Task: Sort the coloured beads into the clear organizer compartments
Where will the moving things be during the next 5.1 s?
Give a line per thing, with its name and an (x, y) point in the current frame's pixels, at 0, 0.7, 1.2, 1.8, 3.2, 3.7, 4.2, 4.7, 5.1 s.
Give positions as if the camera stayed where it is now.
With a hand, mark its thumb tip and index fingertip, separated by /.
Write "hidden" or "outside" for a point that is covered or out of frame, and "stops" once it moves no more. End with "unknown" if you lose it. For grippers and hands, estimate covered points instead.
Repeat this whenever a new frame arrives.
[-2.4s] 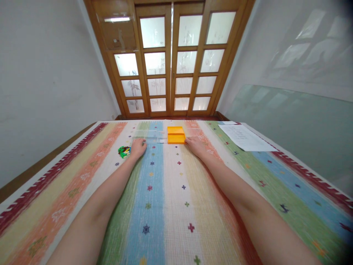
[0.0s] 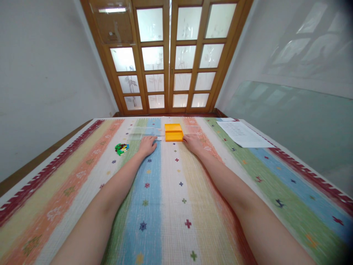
left hand: (156, 144)/(157, 139) (156, 144)/(158, 138) (154, 145)/(155, 138) (154, 145)/(156, 138) (139, 142)/(140, 135) stops

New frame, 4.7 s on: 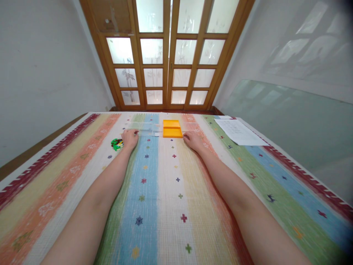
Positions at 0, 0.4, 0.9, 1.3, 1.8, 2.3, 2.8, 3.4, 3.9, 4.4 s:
left hand: (137, 134)/(139, 132) (137, 134)/(138, 132) (137, 134)/(138, 132) (137, 135)/(139, 132) (153, 139)/(155, 134) stops

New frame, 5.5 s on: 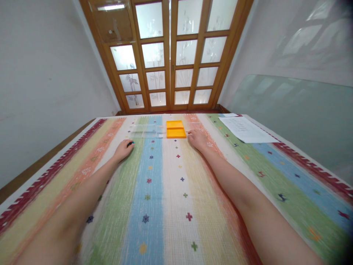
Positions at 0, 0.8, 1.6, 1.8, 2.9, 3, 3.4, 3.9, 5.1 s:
pile of coloured beads: (129, 145) (170, 147) (163, 145) (163, 146) (159, 147) stops
left hand: (134, 145)/(135, 143) (175, 149)/(178, 145) (159, 149)/(163, 143) (156, 147)/(160, 143) (150, 144)/(151, 145) (152, 144)/(153, 145) (143, 143)/(144, 143) (151, 149)/(155, 146) (152, 143)/(154, 143)
right hand: (191, 135)/(189, 134) (189, 133)/(186, 131) (171, 147)/(169, 144) stops

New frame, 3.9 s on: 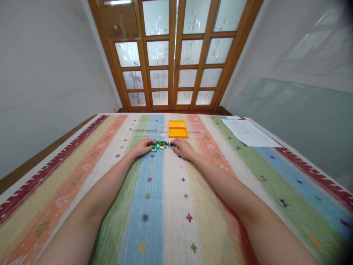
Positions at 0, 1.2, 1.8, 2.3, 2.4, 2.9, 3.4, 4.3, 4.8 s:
left hand: (152, 147)/(156, 145) (153, 142)/(155, 141) (159, 149)/(161, 142) (151, 143)/(155, 142) (148, 144)/(153, 143) (150, 146)/(153, 144) (149, 145)/(151, 144) (152, 146)/(152, 146) (153, 146)/(154, 145)

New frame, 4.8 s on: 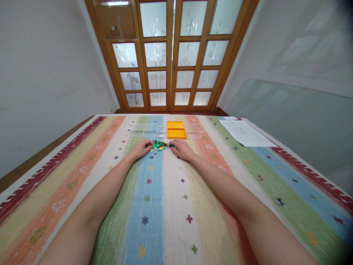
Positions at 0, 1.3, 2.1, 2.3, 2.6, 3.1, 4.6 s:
left hand: (152, 147)/(153, 146) (147, 143)/(147, 142) (148, 140)/(147, 139) (148, 139)/(148, 138) (143, 138)/(144, 136) (136, 137)/(137, 134) (138, 134)/(137, 130)

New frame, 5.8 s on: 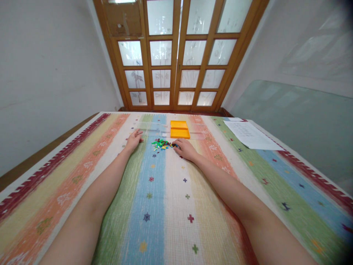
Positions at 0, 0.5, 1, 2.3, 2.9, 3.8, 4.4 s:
left hand: (142, 136)/(141, 129) (153, 145)/(157, 145) (158, 146)/(163, 145) (160, 146)/(164, 139) (151, 140)/(153, 133) stops

